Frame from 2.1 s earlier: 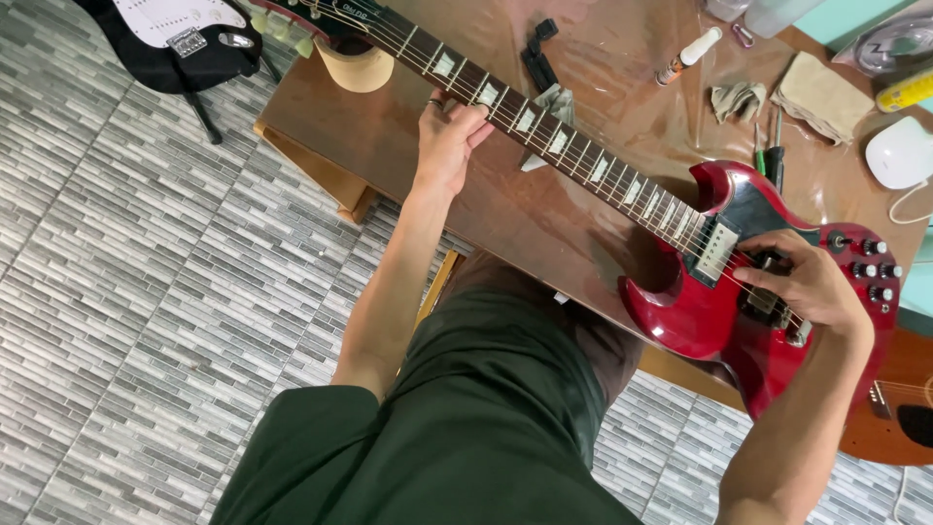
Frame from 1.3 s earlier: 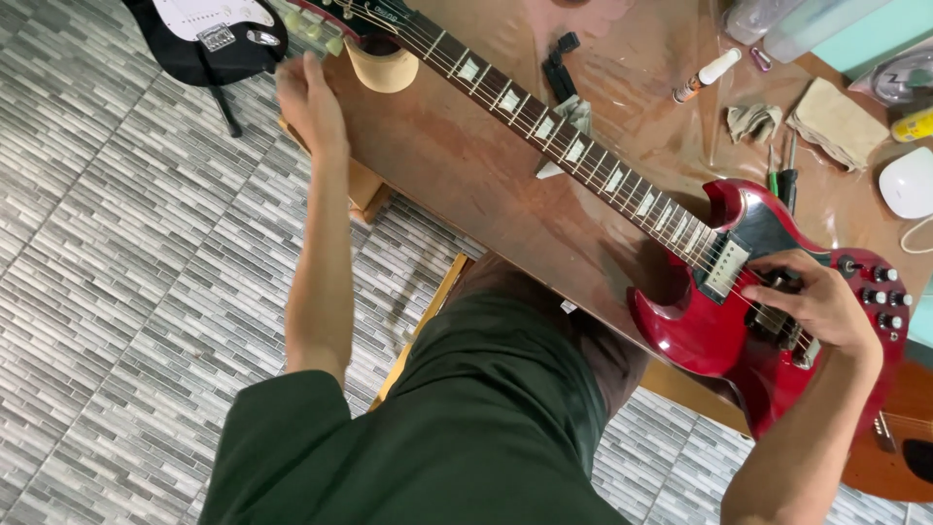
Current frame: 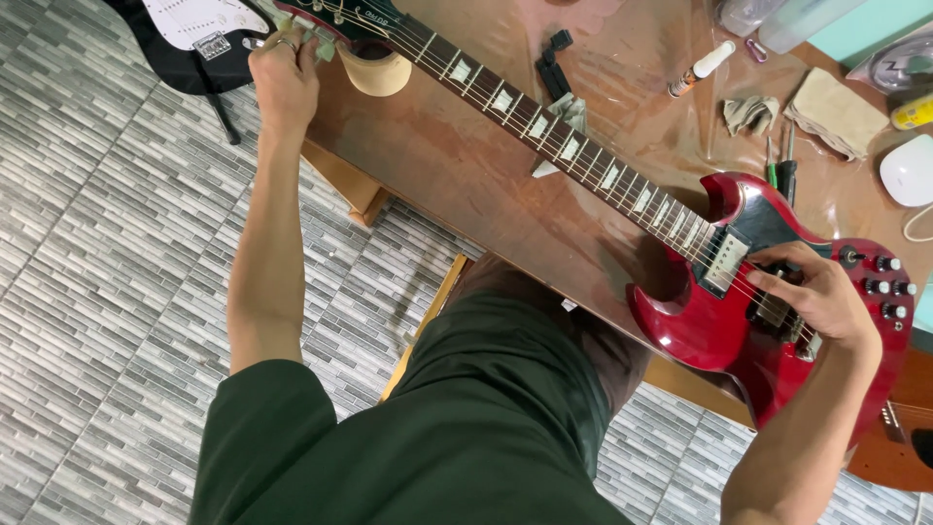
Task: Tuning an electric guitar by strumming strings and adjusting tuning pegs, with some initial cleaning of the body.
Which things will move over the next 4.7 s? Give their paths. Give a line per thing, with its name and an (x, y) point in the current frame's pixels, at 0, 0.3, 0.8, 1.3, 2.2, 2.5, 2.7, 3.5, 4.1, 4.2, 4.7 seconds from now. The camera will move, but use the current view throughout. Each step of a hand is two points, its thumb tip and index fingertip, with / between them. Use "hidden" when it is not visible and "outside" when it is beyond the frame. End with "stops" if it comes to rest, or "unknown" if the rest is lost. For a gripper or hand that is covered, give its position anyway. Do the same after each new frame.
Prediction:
left hand: (308, 38)/(310, 62) (403, 119)/(414, 126) (500, 116)/(491, 118) (499, 115)/(493, 111) (309, 42)/(312, 53) (308, 35)/(307, 60) (306, 34)/(307, 63) (311, 98)/(322, 117) (496, 114)/(485, 102) stops
right hand: (748, 275)/(750, 265) (739, 293)/(749, 263) (742, 286)/(748, 266) (742, 286)/(747, 264) (747, 276)/(748, 267) (749, 275)/(748, 268) (751, 274)/(748, 268) (741, 292)/(749, 266) (742, 285)/(745, 265) stops

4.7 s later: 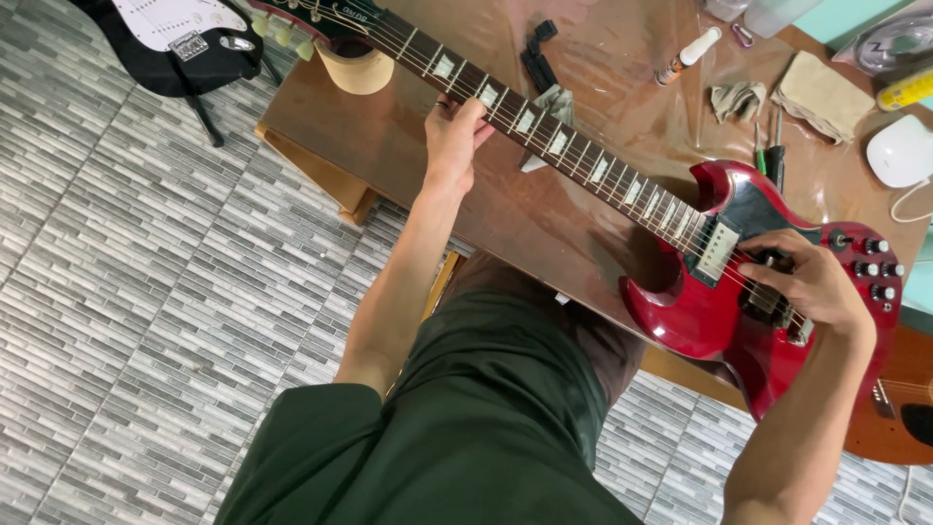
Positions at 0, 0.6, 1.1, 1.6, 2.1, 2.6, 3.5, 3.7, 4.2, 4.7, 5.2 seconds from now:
left hand: (482, 104)/(477, 96) (321, 84)/(330, 83) (288, 38)/(291, 40) (280, 39)/(281, 52) (284, 41)/(284, 37) (486, 107)/(469, 108) (484, 110)/(453, 89) (483, 110)/(453, 92) (273, 41)/(274, 42) (284, 38)/(281, 25) (288, 50)/(262, 21)

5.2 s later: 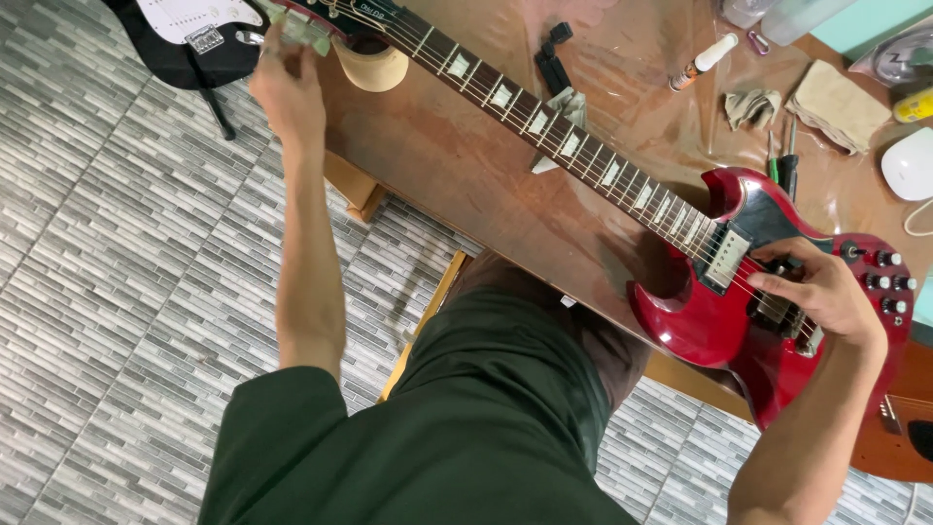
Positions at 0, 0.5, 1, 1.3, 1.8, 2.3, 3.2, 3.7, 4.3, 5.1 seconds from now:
left hand: (306, 48)/(282, 18) (499, 107)/(478, 94) (494, 111)/(481, 100) (293, 71)/(310, 77) (297, 23)/(301, 33) (301, 30)/(297, 35) (501, 110)/(482, 117) (409, 109)/(412, 103) (304, 32)/(295, 20) (305, 32)/(300, 31)

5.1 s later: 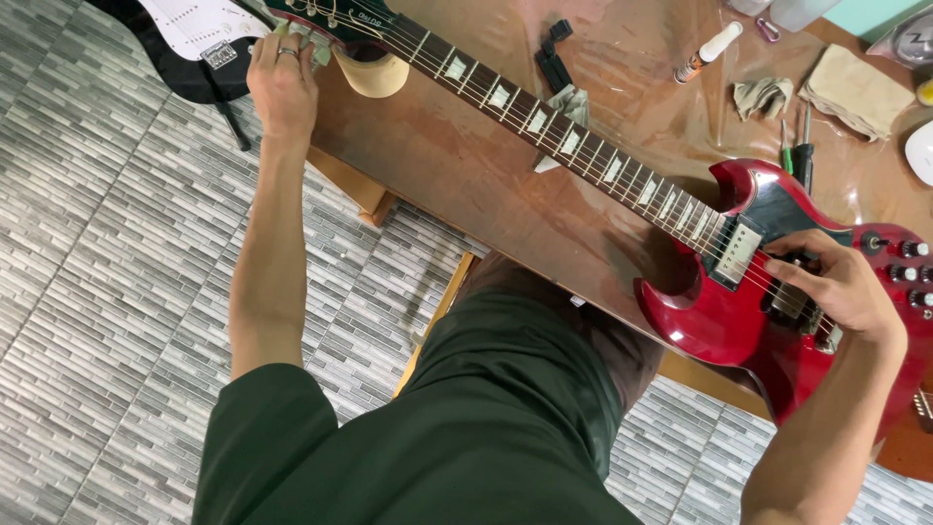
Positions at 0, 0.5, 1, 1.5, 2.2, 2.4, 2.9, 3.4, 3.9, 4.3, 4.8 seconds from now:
left hand: (305, 42)/(301, 41) (307, 71)/(289, 49) (498, 112)/(484, 115) (496, 109)/(472, 94) (497, 110)/(488, 101) (496, 110)/(487, 95) (297, 68)/(286, 46) (307, 46)/(297, 41) (303, 48)/(302, 52) (302, 44)/(304, 54) (311, 42)/(308, 32)
right hand: (765, 265)/(768, 258) (756, 276)/(765, 257) (756, 281)/(765, 257) (753, 283)/(764, 254) (750, 287)/(763, 257) (757, 278)/(762, 257) (759, 283)/(767, 257) (765, 267)/(769, 257) (766, 264)/(768, 259) (761, 275)/(766, 252) (761, 279)/(764, 253)

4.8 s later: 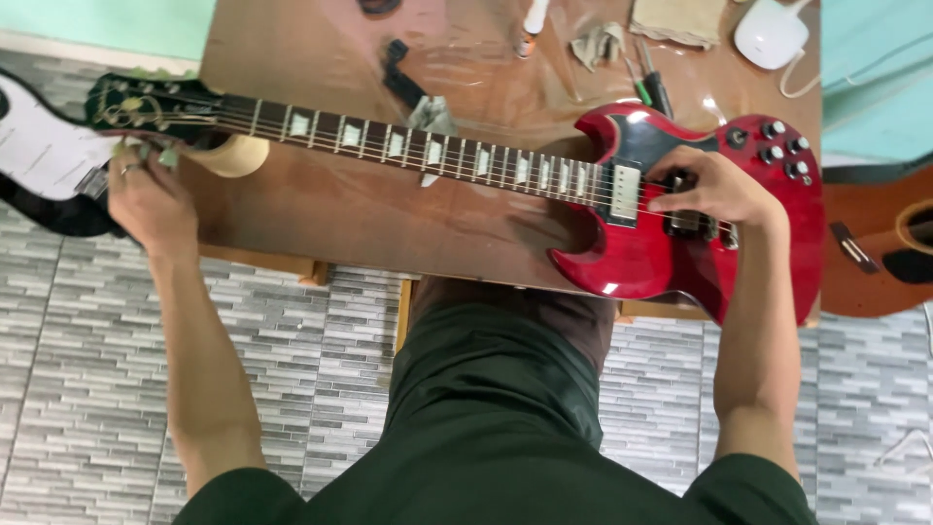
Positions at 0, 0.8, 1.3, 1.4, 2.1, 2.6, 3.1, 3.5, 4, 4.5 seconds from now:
left hand: (145, 152)/(141, 142) (143, 153)/(134, 143) (140, 155)/(142, 154) (143, 155)/(141, 152) (333, 163)/(312, 148) (349, 146)/(315, 144) (351, 147)/(317, 140) (352, 148)/(321, 137) (349, 151)/(326, 143) (346, 155)/(303, 146)
right hand: (650, 207)/(647, 183) (534, 188)/(530, 151) (528, 184)/(523, 151) (529, 180)/(524, 152) (530, 194)/(527, 149) (529, 180)/(522, 151) (531, 185)/(523, 152) (593, 213)/(585, 149) (650, 210)/(643, 179) (652, 205)/(640, 175)

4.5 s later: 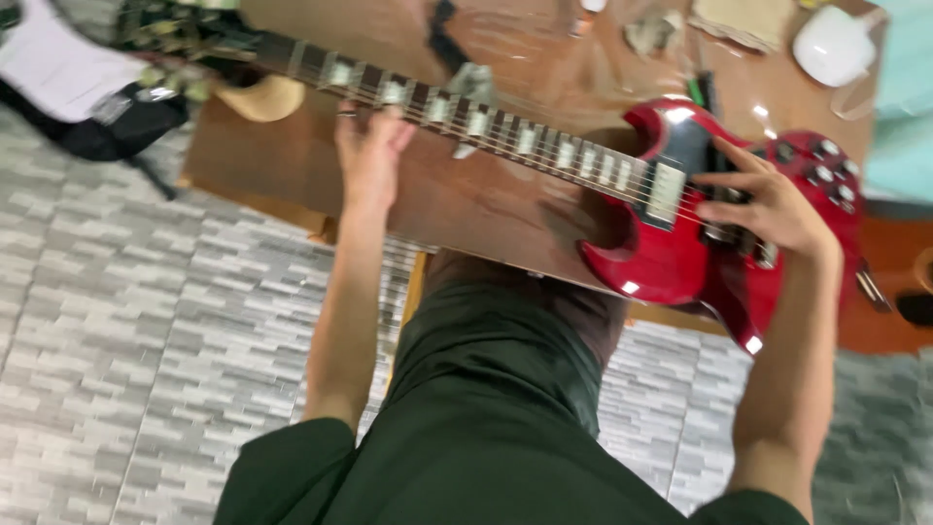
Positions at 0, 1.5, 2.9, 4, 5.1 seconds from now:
left hand: (395, 113)/(348, 96) (179, 79)/(186, 88) (397, 109)/(382, 119) (395, 108)/(381, 97) (190, 80)/(181, 79)

